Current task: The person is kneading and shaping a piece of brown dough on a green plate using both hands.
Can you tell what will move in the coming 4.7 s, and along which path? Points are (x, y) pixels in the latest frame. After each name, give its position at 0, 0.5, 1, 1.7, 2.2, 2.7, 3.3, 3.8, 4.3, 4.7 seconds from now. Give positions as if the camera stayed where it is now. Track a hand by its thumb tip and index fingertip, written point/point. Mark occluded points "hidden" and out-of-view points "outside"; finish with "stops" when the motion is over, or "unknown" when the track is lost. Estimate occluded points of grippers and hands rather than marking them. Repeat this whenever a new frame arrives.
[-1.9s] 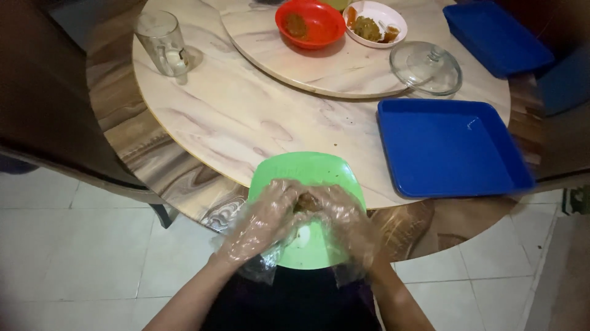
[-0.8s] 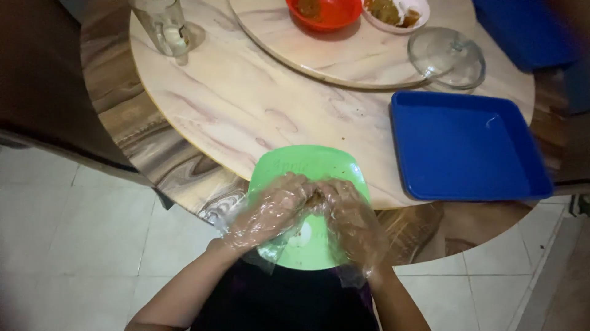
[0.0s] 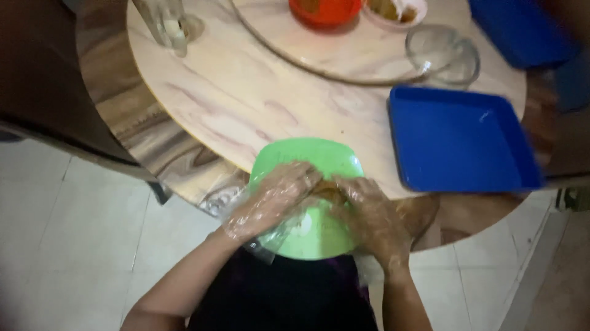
left hand: (317, 201)/(314, 192) (327, 179)/(326, 191) (317, 204)/(325, 175) (317, 194)/(323, 173) (331, 195)/(329, 183) (327, 176)/(326, 189) (299, 198)/(297, 184) (328, 219)/(317, 181) (327, 194)/(326, 183) (313, 192)/(319, 182)
right hand: (330, 207)/(332, 176) (340, 194)/(339, 187) (343, 212)/(331, 178) (343, 200)/(338, 175) (358, 155)/(380, 139) (325, 181)/(325, 179) (345, 205)/(332, 198) (327, 216)/(328, 178) (308, 197)/(310, 182) (319, 190)/(316, 176)

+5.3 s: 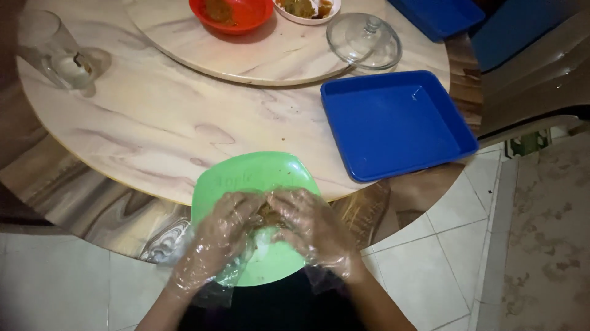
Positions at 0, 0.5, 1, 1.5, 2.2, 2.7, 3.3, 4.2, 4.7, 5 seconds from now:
brown dough piece: (269, 214) (264, 212) (266, 210) (267, 215) (259, 212) (261, 212) (259, 211) (252, 204) (250, 216) (250, 216)
left hand: (247, 221)/(263, 196) (270, 227)/(259, 206) (267, 223)/(265, 228) (246, 232)/(247, 211) (266, 227)/(252, 205) (258, 228)/(257, 202) (250, 218)/(257, 205) (251, 215)/(250, 207) (294, 250)/(299, 218) (305, 249)/(311, 254)
right hand: (269, 232)/(265, 195) (286, 209)/(271, 205) (281, 222)/(270, 207) (286, 236)/(279, 199) (266, 251)/(266, 219) (256, 231)/(249, 192) (278, 211)/(259, 207) (256, 204)/(249, 200) (295, 170)/(316, 120) (294, 169)/(315, 138)

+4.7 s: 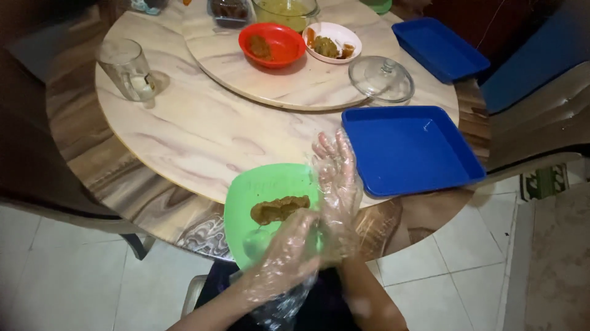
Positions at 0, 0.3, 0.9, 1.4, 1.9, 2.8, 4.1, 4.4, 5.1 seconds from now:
brown dough piece: (278, 210) (278, 210) (279, 215) (285, 208) (288, 219) (282, 212) (293, 218) (290, 222) (284, 216)
left hand: (315, 245)/(322, 216) (325, 244)/(329, 251) (283, 224)/(281, 203) (276, 200)/(283, 225) (301, 244)/(289, 218) (280, 224)/(284, 215) (266, 220)/(273, 222) (291, 236)/(288, 214) (282, 225)/(283, 219)
right hand: (325, 167)/(341, 133) (323, 167)/(340, 146) (286, 221)/(276, 195) (313, 217)/(298, 207) (300, 245)/(296, 229) (292, 208)/(285, 205) (465, 225)/(458, 203) (309, 232)/(313, 200) (293, 229)/(288, 213)

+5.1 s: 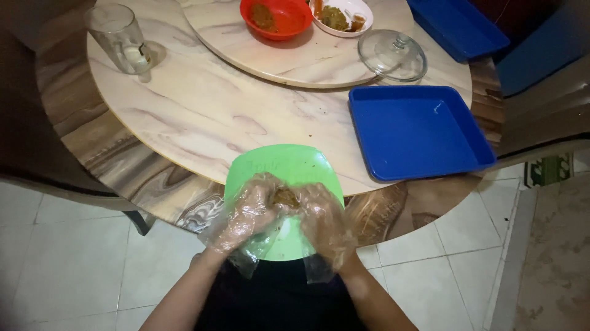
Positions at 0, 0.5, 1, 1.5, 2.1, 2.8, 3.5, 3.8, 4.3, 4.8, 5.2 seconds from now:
left hand: (284, 206)/(285, 200) (286, 210)/(285, 202) (279, 205)/(280, 202) (278, 205)/(283, 194) (274, 218)/(273, 190) (291, 213)/(287, 203) (282, 200)/(274, 190) (281, 202)/(280, 193) (277, 203)/(275, 188) (273, 210)/(278, 202) (275, 203)/(273, 197)
right hand: (296, 210)/(290, 194) (302, 208)/(292, 195) (295, 186)/(290, 188) (293, 195)/(288, 197) (298, 215)/(298, 193) (295, 203)/(282, 189) (290, 197)/(282, 182) (289, 204)/(284, 189) (291, 204)/(286, 189) (302, 213)/(290, 191) (312, 199)/(294, 192)

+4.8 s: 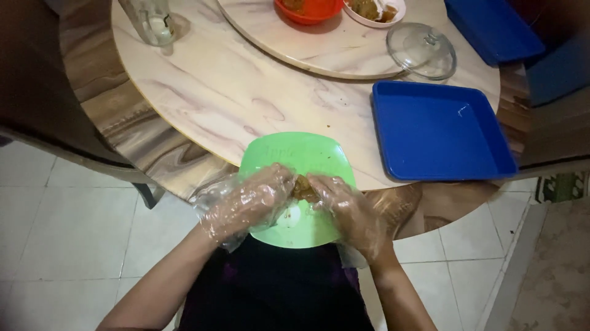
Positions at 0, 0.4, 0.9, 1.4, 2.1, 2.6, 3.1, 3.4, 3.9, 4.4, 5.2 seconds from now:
brown dough piece: (303, 188) (302, 186) (302, 189) (292, 182) (300, 195) (302, 191) (295, 190) (298, 188) (289, 186) (293, 184) (302, 184)
left hand: (285, 199)/(291, 191) (288, 191)/(286, 185) (294, 186)/(293, 187) (289, 193)/(284, 186) (288, 195)/(288, 194) (302, 212)/(288, 180) (285, 202)/(294, 184) (283, 199)/(289, 193) (290, 201)/(284, 165) (287, 195)/(290, 184) (281, 196)/(289, 184)
right hand: (315, 205)/(306, 181) (326, 192)/(308, 183) (304, 196)/(300, 176) (308, 189)/(301, 173) (337, 211)/(313, 205) (305, 214)/(297, 171) (300, 197)/(294, 182) (304, 189)/(301, 190) (308, 190)/(308, 165) (292, 188)/(284, 176) (322, 189)/(313, 167)

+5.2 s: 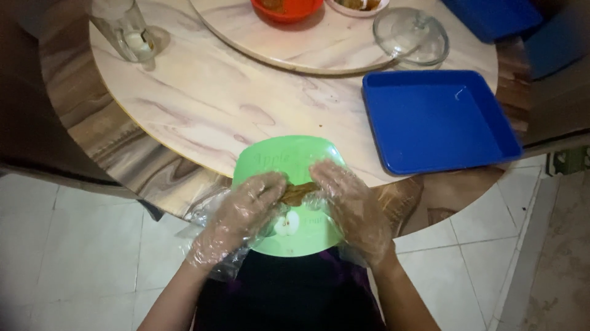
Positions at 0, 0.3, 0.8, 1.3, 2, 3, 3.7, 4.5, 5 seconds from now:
brown dough piece: (298, 193) (295, 197) (280, 197) (287, 195) (290, 194) (299, 182) (300, 191) (301, 198) (298, 204)
left hand: (278, 207)/(285, 194) (277, 213)/(289, 193) (265, 201)/(275, 199) (284, 202)/(266, 210) (283, 196)/(285, 194) (289, 185)/(286, 181) (297, 207)/(298, 186) (279, 199)/(295, 200) (307, 232)/(297, 196)
right hand: (318, 197)/(307, 176) (310, 211)/(296, 187) (283, 217)/(282, 184) (294, 199)/(297, 177) (300, 200)/(291, 188) (314, 190)/(318, 177) (311, 203)/(303, 175) (321, 209)/(319, 198) (304, 217)/(306, 217)

